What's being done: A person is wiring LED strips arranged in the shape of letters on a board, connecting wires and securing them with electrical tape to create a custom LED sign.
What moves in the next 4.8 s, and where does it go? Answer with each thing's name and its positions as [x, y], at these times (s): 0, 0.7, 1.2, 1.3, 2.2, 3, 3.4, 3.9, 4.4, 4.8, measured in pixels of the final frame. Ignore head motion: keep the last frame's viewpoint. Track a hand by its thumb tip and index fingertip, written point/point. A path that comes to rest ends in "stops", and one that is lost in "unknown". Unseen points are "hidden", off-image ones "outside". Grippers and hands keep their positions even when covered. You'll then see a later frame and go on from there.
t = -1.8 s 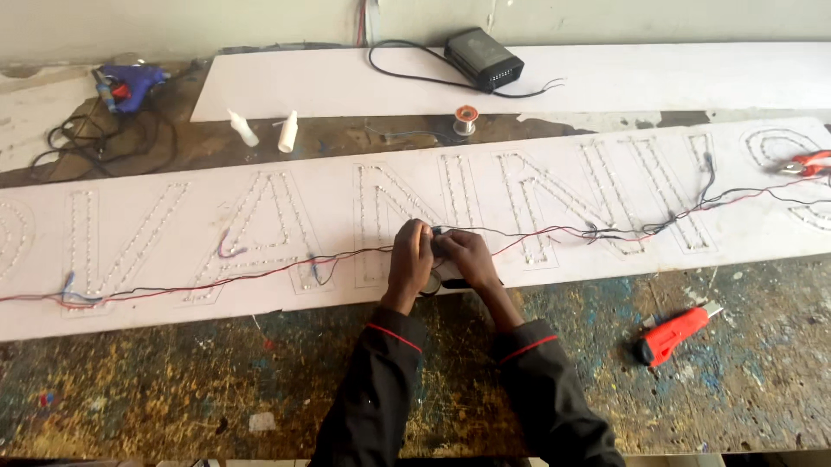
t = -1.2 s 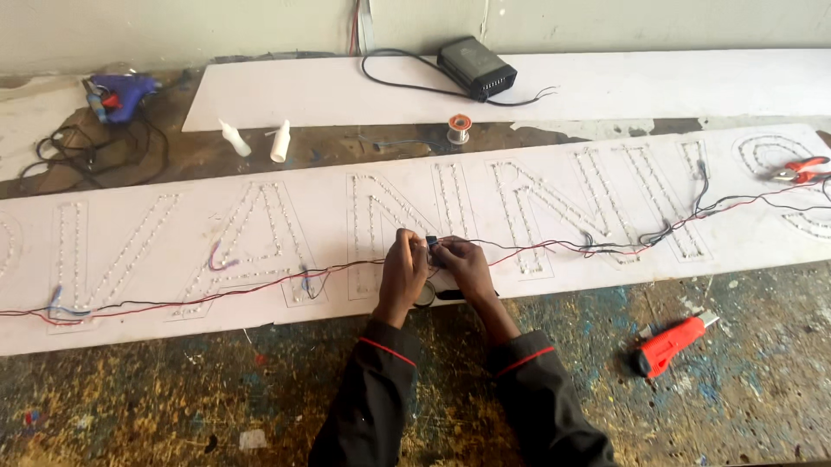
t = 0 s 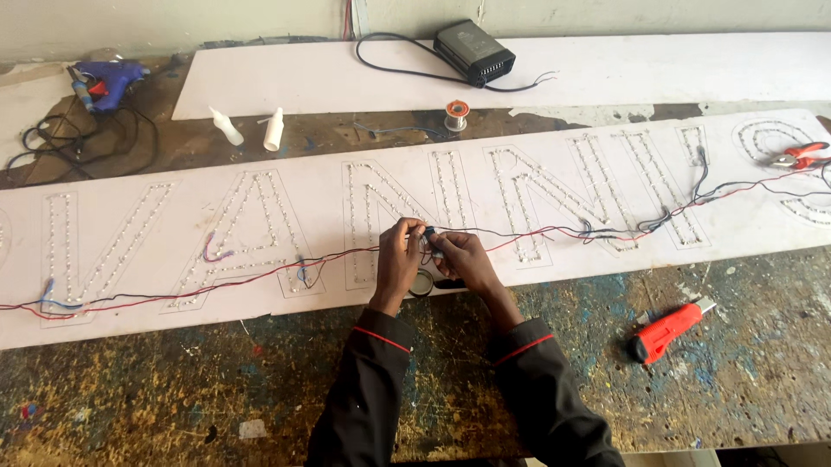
short piece of black tape: [428, 233] [432, 242] [439, 242] [440, 243] [444, 238] [438, 248] [434, 243] [438, 236] [442, 235] [447, 234]
left hand: [419, 225]/[424, 228] [423, 232]/[431, 234] [430, 242]/[437, 246] [432, 243]/[437, 252] [439, 252]/[443, 246] [434, 245]/[438, 248] [429, 238]/[435, 243] stops
right hand: [434, 237]/[433, 252] [441, 244]/[437, 228] [440, 241]/[437, 236] [441, 233]/[440, 232] [442, 229]/[442, 231] [457, 238]/[456, 208] [437, 248]/[436, 243] [445, 224]/[442, 235] [444, 224]/[444, 230] [434, 237]/[449, 236]

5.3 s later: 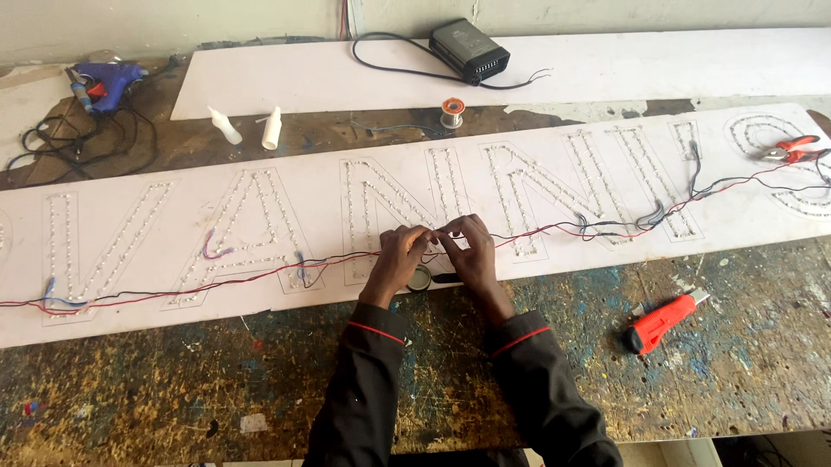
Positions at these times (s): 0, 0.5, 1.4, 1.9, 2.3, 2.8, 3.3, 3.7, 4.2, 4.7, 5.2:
left hand: [428, 232]/[435, 238] [432, 238]/[434, 238] [433, 234]/[438, 237] [425, 233]/[433, 235] [427, 233]/[441, 232] [441, 242]/[442, 229] [433, 237]/[437, 238] [431, 233]/[437, 234] [432, 236]/[436, 236] stops
right hand: [434, 232]/[442, 233] [434, 225]/[444, 227] [446, 238]/[444, 230] [436, 247]/[438, 247] [444, 223]/[448, 229] [441, 226]/[445, 225] [456, 247]/[450, 222] [436, 243]/[439, 241] [440, 231]/[445, 231] [442, 233]/[448, 231] [451, 244]/[450, 225]

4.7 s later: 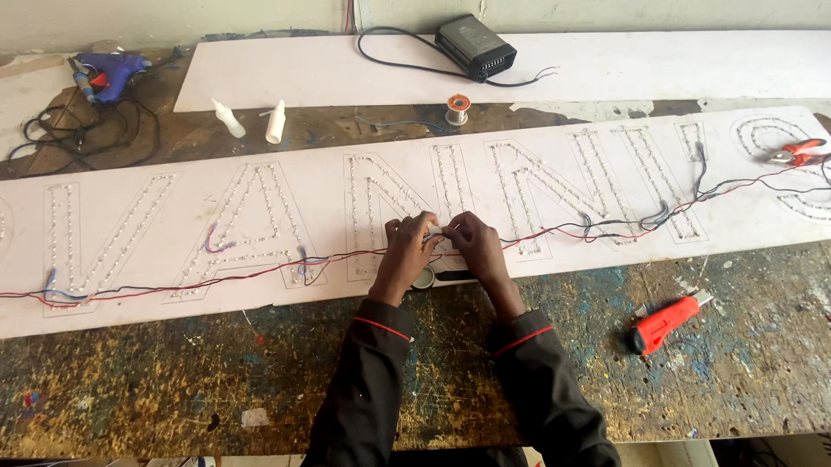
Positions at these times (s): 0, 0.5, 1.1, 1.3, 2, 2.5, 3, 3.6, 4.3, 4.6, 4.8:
left hand: [442, 236]/[437, 223] [440, 234]/[440, 235] [433, 235]/[439, 237] [436, 236]/[442, 238] [438, 235]/[440, 239] [439, 231]/[443, 232] [440, 227]/[442, 229] [432, 222]/[436, 231] [442, 237]/[446, 226] stops

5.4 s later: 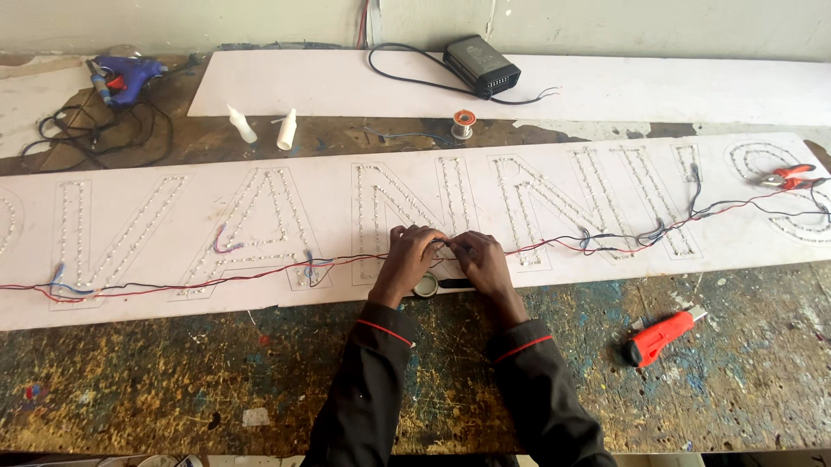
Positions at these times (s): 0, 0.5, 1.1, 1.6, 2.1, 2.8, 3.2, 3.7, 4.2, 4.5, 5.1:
black electrical tape roll: [425, 285] [425, 285] [424, 283] [427, 282] [426, 280] [422, 279] [422, 277] [423, 283] [420, 284] [417, 284] [398, 283]
red and black wires: [443, 241] [449, 250] [457, 253] [449, 254] [446, 254] [447, 251] [439, 250] stops
left hand: [442, 243]/[447, 238] [449, 254]/[445, 247] [422, 300]/[416, 294] [435, 277]/[423, 287] [438, 271]/[421, 284] [442, 280]/[418, 288] [422, 279]/[415, 274] [416, 287]/[413, 283] [411, 286]/[411, 279] [414, 283]/[402, 287] [389, 276]/[380, 283]
right hand: [452, 246]/[447, 245] [479, 235]/[476, 231] [476, 242]/[472, 237] [465, 250]/[460, 243] [454, 264]/[450, 258] [455, 257]/[448, 252] [446, 276]/[441, 258] [434, 304]/[463, 263] [410, 327]/[435, 267] [402, 336]/[427, 270] [405, 329]/[428, 271]

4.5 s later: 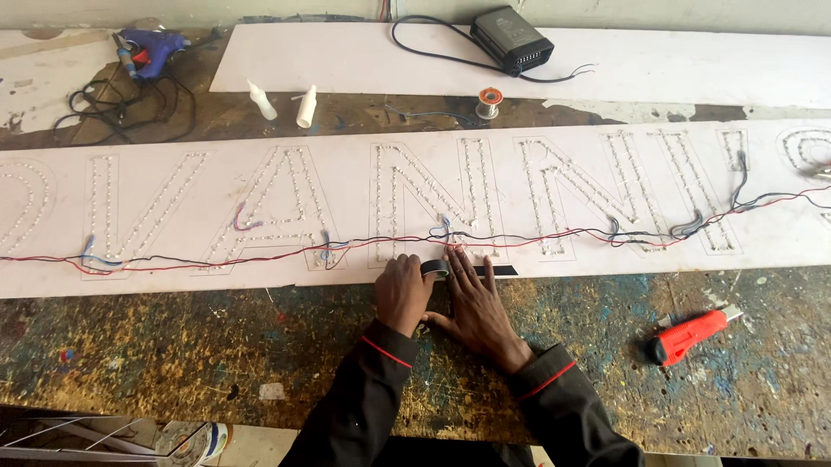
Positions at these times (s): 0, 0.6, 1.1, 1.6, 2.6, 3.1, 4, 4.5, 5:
black electrical tape roll: [432, 270] [413, 268] [412, 271] [409, 271] [407, 268] [394, 266] stops
left hand: [430, 269]/[417, 272] [405, 261]/[395, 268] [404, 272]/[396, 277] [392, 270]/[392, 279] [401, 268]/[392, 277] [383, 270]/[380, 272] [387, 273]/[375, 277] [388, 260]/[376, 275] [391, 263]/[378, 253]
right hand: [415, 322]/[443, 256] [419, 315]/[444, 257] [409, 302]/[444, 253] [400, 309]/[434, 255] [386, 309]/[424, 254] [387, 308]/[427, 255] [382, 309]/[411, 255] [380, 306]/[405, 259] [379, 313]/[404, 262]

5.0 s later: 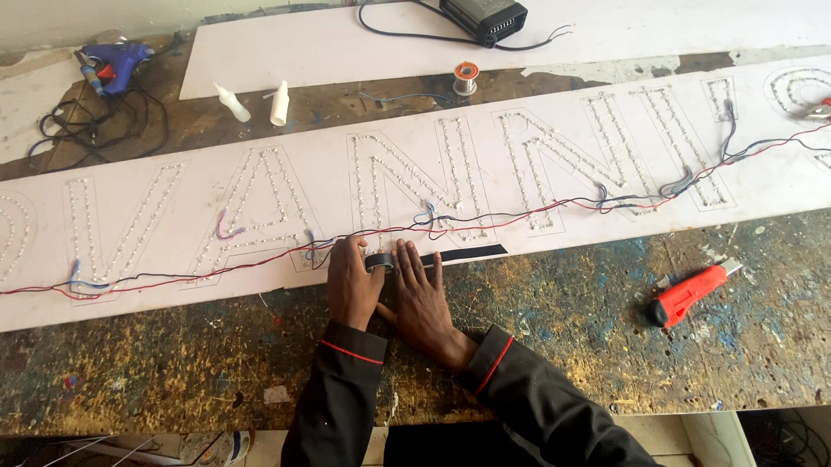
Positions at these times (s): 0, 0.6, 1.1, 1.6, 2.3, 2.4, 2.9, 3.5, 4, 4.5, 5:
black electrical tape roll: [379, 263] [379, 262] [377, 262] [378, 263] [379, 263] [378, 263] [363, 270] [361, 266] [364, 268] [352, 268] [345, 271]
left hand: [378, 255]/[363, 247] [376, 259]/[367, 247] [375, 263]/[366, 242] [377, 259]/[365, 236] [374, 268]/[365, 232] [374, 266]/[365, 232] [354, 273]/[366, 234] [366, 256]/[357, 239] [373, 255]/[346, 234] [344, 255]/[341, 232] [335, 274]/[346, 236]
right hand: [372, 307]/[392, 253] [371, 301]/[391, 251] [371, 304]/[391, 252] [372, 305]/[390, 253] [370, 304]/[390, 253] [371, 304]/[391, 253] [367, 304]/[392, 252] [359, 315]/[380, 256] [358, 317]/[375, 258] stops

